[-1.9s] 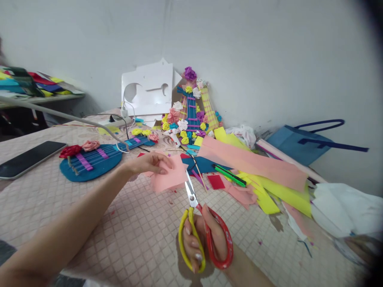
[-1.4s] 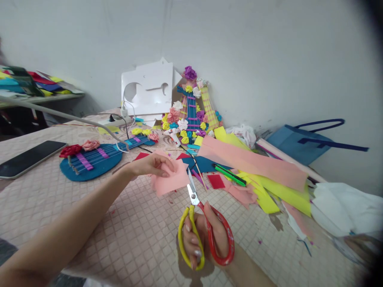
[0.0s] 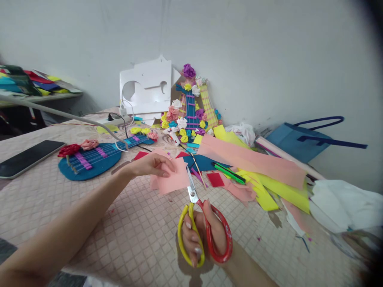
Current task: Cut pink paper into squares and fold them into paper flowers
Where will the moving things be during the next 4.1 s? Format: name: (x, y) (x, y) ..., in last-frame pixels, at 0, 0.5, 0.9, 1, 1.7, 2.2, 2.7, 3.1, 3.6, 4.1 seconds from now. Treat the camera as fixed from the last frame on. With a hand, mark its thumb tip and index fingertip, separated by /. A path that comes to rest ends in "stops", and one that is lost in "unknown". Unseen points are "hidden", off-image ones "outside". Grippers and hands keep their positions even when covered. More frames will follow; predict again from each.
scissors with red and yellow handles: (199, 218) (199, 218) (200, 218) (199, 218) (199, 217) (199, 216) (199, 215) (200, 214) (201, 213) (225, 185)
pink paper square: (172, 177) (171, 177) (172, 178) (172, 178) (172, 179) (173, 180) (173, 180) (174, 182) (173, 183) (169, 167)
left hand: (168, 177)/(173, 173) (168, 177)/(174, 173) (169, 179)/(175, 175) (169, 179)/(175, 175) (170, 182)/(176, 178) (170, 184)/(177, 180) (171, 184)/(177, 180) (172, 186)/(179, 182) (171, 186)/(177, 184) (167, 162)/(169, 158)
right hand: (208, 199)/(189, 226) (210, 199)/(187, 228) (209, 199)/(188, 226) (210, 199)/(189, 226) (209, 199)/(188, 225) (210, 199)/(187, 224) (209, 199)/(188, 223) (210, 198)/(189, 223) (210, 199)/(191, 221) (219, 185)/(225, 188)

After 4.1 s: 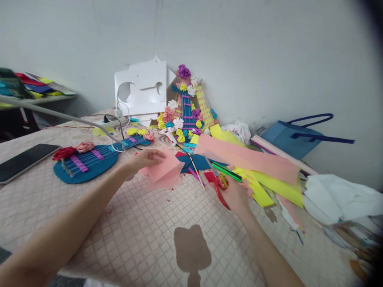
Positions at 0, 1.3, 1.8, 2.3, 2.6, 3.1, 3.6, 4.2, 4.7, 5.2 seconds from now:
scissors with red and yellow handles: (221, 183) (228, 178) stops
pink paper square: (166, 167) (165, 173) (164, 174) (164, 174) (165, 174) (166, 173) (174, 179) (180, 197) (179, 200) (184, 203)
left hand: (164, 162)/(166, 158) (158, 175)/(162, 174) (156, 171)/(159, 174) (156, 171)/(160, 171) (159, 177)/(163, 176) (165, 169)/(166, 172) (179, 200)/(183, 191) (169, 203)/(171, 209) (167, 212)/(175, 204) (167, 190)/(176, 185)
right hand: (216, 183)/(222, 185) (199, 196)/(193, 191) (177, 198)/(173, 192) (192, 181)/(188, 179) (186, 192)/(181, 193) (188, 192)/(184, 187) (186, 192)/(185, 194) (192, 213)/(188, 213) (193, 213)/(189, 217) (196, 217)/(192, 221)

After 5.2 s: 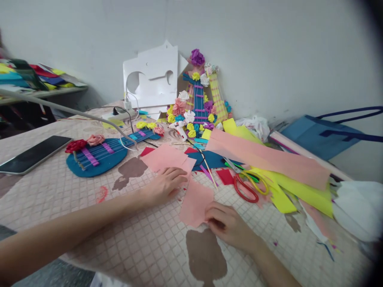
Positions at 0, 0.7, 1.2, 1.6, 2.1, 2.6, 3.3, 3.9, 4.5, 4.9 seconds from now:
left hand: (178, 188)/(188, 184) (186, 230)/(199, 203) (192, 217)/(193, 221) (185, 217)/(189, 218) (189, 213)/(191, 215) (188, 216)/(188, 219) (188, 212)/(187, 214) (189, 212)/(189, 213) stops
right hand: (209, 220)/(205, 224) (213, 226)/(209, 225) (216, 222)/(213, 223) (211, 225)/(209, 227) (208, 223)/(206, 223) (208, 223)/(209, 227) (204, 217)/(205, 221) stops

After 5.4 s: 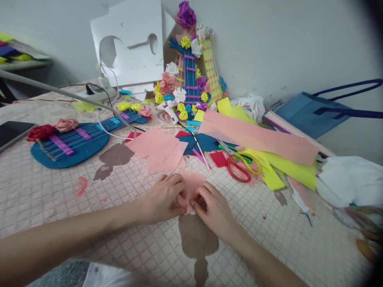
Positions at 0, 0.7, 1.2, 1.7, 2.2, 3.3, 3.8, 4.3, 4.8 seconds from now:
right hand: (196, 201)/(196, 204) (197, 201)/(195, 203) (195, 201)/(194, 203) (196, 199)/(195, 202) (195, 199)/(196, 203) (195, 198)/(196, 203) (195, 203)/(195, 196) (199, 203)/(198, 193) (195, 208)/(189, 213)

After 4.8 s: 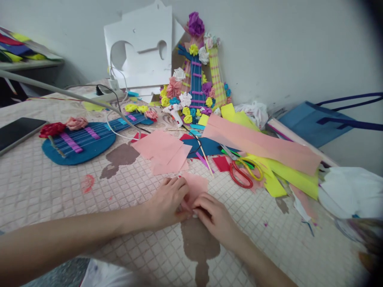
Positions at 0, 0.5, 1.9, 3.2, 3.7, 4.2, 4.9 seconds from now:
left hand: (189, 213)/(187, 202) (177, 197)/(184, 195) (191, 171)/(190, 170) (190, 180)/(180, 184) (191, 162)/(190, 177) (192, 177)/(185, 176) (192, 172)/(185, 178)
right hand: (198, 211)/(192, 216) (188, 218)/(191, 211) (198, 180)/(199, 177) (196, 190)/(199, 188) (200, 174)/(203, 178) stops

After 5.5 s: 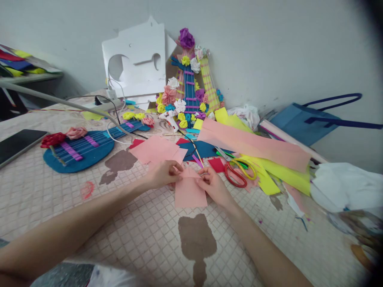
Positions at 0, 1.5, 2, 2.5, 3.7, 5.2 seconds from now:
left hand: (184, 179)/(181, 174) (178, 196)/(182, 199) (181, 194)/(183, 197) (185, 192)/(186, 194) stops
right hand: (195, 180)/(199, 175) (206, 199)/(202, 200) (201, 195)/(202, 197) (195, 191)/(199, 194) stops

